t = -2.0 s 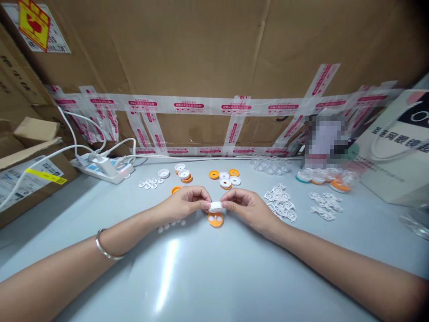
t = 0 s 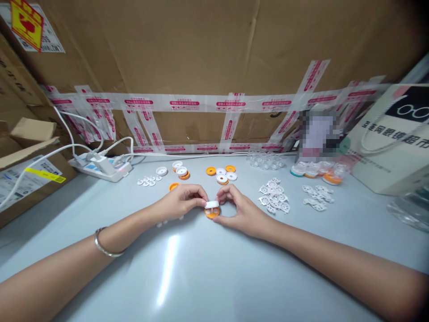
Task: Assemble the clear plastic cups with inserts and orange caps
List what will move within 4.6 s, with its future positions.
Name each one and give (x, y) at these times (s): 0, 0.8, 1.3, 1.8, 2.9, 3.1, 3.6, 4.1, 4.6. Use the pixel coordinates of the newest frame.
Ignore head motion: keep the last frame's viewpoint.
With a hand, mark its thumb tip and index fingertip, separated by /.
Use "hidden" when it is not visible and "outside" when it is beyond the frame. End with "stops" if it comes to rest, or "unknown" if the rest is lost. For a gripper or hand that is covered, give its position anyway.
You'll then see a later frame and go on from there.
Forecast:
left hand: (209, 203)/(208, 206) (206, 205)/(212, 212) (203, 209)/(213, 216) (205, 211)/(213, 220) (204, 211)/(210, 214) (200, 207)/(207, 207) (198, 207)/(205, 207) (198, 206)/(204, 208) (200, 210)/(209, 212)
right hand: (214, 218)/(219, 199) (214, 219)/(218, 198) (213, 218)/(218, 199) (215, 219)/(217, 198) (270, 161)/(269, 163) (310, 181)/(311, 186) (308, 199)/(311, 203) (311, 198)/(309, 202) (260, 198)/(254, 201)

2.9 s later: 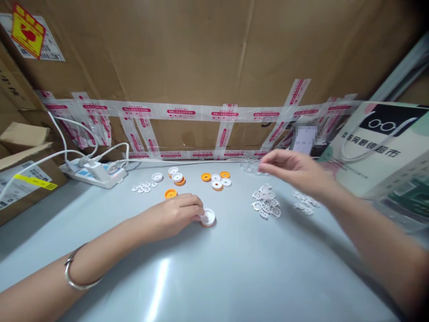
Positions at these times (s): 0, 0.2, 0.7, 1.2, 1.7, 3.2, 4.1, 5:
white lens holder stem: hidden hidden hidden hidden hidden (185, 179) (188, 184) (212, 233)
left hand: (199, 217)/(205, 220) (196, 213)/(202, 213) (194, 214)/(200, 214) (193, 212)/(199, 214) (195, 216)/(204, 218) (184, 183)/(188, 179) (189, 186)/(193, 184) (201, 236)/(224, 226)
right hand: (260, 168)/(260, 170) (297, 187)/(299, 192) (296, 204)/(299, 208) (298, 203)/(297, 207) (252, 203)/(247, 206) (263, 190)/(268, 189) (261, 191)/(264, 192) (216, 204)/(216, 202)

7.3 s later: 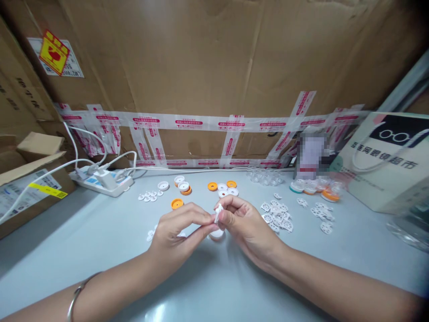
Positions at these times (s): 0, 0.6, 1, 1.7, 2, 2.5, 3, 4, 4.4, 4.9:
white lens holder stem: (217, 215) (210, 208) (211, 210) (208, 210) (210, 214) (218, 211) (220, 237) (214, 224) (215, 223) (216, 216)
white perforated basket cover: (219, 210) (210, 205) (211, 206) (209, 207) (210, 212) (220, 208) (221, 232) (214, 220) (215, 220) (215, 213)
left hand: (213, 227)/(216, 227) (210, 210)/(211, 212) (208, 211)/(212, 215) (204, 214)/(202, 222) (205, 220)/(203, 227) (212, 223)/(216, 222) (254, 202)/(263, 198) (259, 216)/(264, 216) (241, 195)/(241, 198) (202, 193)/(201, 192)
right hand: (217, 211)/(220, 212) (213, 207)/(214, 213) (210, 211)/(215, 214) (213, 211)/(210, 213) (212, 213)/(211, 217) (219, 212)/(214, 209) (220, 239)/(211, 223) (218, 219)/(205, 217) (219, 221)/(206, 216) (221, 212)/(210, 212)

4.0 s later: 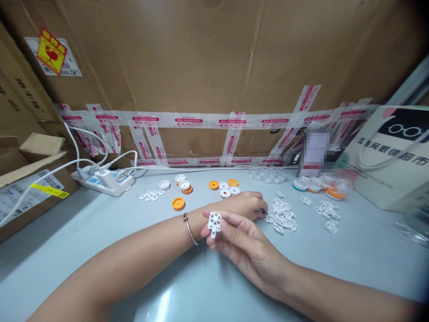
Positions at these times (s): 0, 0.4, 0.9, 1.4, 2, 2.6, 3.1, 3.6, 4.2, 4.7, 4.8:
white lens holder stem: (214, 224) (215, 223) (217, 216) (217, 217) (217, 214) (218, 206) (216, 210) stops
white perforated basket cover: (214, 220) (215, 220) (216, 212) (216, 215) (216, 212) (217, 204) (215, 208) (214, 210) hidden hidden hidden
white perforated basket cover: hidden hidden (202, 194) (209, 212) (198, 220) (188, 226) (188, 227) (202, 202) (215, 209) stops
left hand: (261, 215)/(267, 215) (243, 194)/(243, 197) (202, 192)/(202, 191) (202, 211)/(213, 212) (207, 221)/(220, 211) (203, 206)/(205, 207) (188, 223)/(193, 225) (199, 199)/(206, 200) (208, 218)/(218, 215) (209, 216)/(220, 208) (208, 214)/(220, 207)
right hand: (219, 219)/(205, 217) (220, 221)/(206, 216) (221, 212)/(210, 212) (220, 211)/(212, 217) (221, 207)/(213, 211) (221, 205)/(217, 202) (219, 208)/(217, 205) (218, 210)/(214, 206) (221, 209)/(217, 211) (218, 210)/(218, 212) (220, 208)/(219, 207)

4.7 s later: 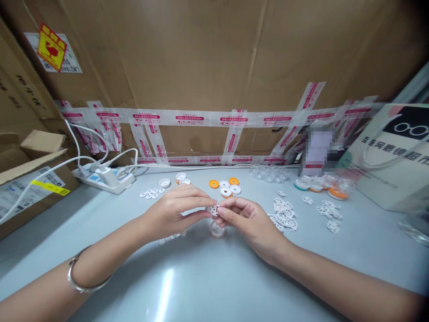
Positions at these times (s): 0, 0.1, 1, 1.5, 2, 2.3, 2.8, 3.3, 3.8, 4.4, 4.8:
left hand: (208, 214)/(220, 206) (208, 212)/(220, 205) (209, 215)/(222, 206) (210, 215)/(220, 206) (215, 208)/(218, 199) (217, 210)/(217, 206) (212, 207)/(218, 202) (216, 207)/(219, 206) (212, 202)/(212, 201) (215, 214)/(214, 209) (216, 220)/(220, 217)
right hand: (218, 208)/(218, 211) (220, 206)/(219, 205) (221, 204)/(222, 201) (219, 208)/(220, 202) (221, 205)/(222, 195) (221, 209)/(225, 201) (220, 208)/(217, 205) (217, 215)/(213, 208) (227, 194)/(227, 199) (218, 241)/(218, 225) (217, 236)/(214, 223)

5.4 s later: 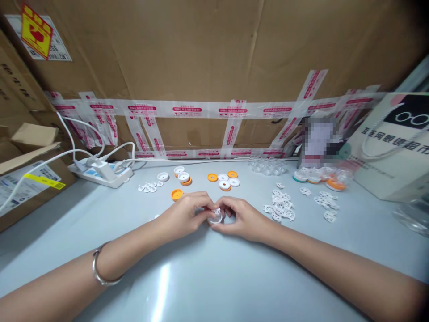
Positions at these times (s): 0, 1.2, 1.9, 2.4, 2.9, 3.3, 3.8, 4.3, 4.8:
white round cap insert: (215, 218) (213, 213) (213, 213) (214, 215) (213, 215) (212, 215) (211, 215) (210, 214) (207, 196)
white lens holder stem: (217, 213) (213, 208) (215, 208) (215, 209) (214, 210) (214, 210) (213, 209) (212, 207) (209, 186)
white perforated basket cover: (217, 211) (213, 206) (215, 206) hidden hidden hidden hidden hidden (208, 183)
clear plastic cup: hidden (291, 152) (287, 148) (215, 205) (215, 206) (214, 207) (213, 207) (212, 206) (209, 185)
left hand: (212, 213)/(217, 216) (216, 218)/(217, 200) (216, 223)/(212, 212) (217, 222)/(216, 209) (217, 222)/(218, 209) (217, 223)/(219, 209) (216, 222)/(218, 213) (217, 221)/(216, 211) (219, 200)/(216, 194)
right hand: (215, 227)/(216, 217) (290, 157)/(283, 152) (279, 153)/(279, 144) (221, 207)/(212, 203) (222, 209)/(210, 206) (221, 210)/(209, 208) (218, 214)/(213, 211) (216, 211)/(213, 203) (219, 199)/(215, 195)

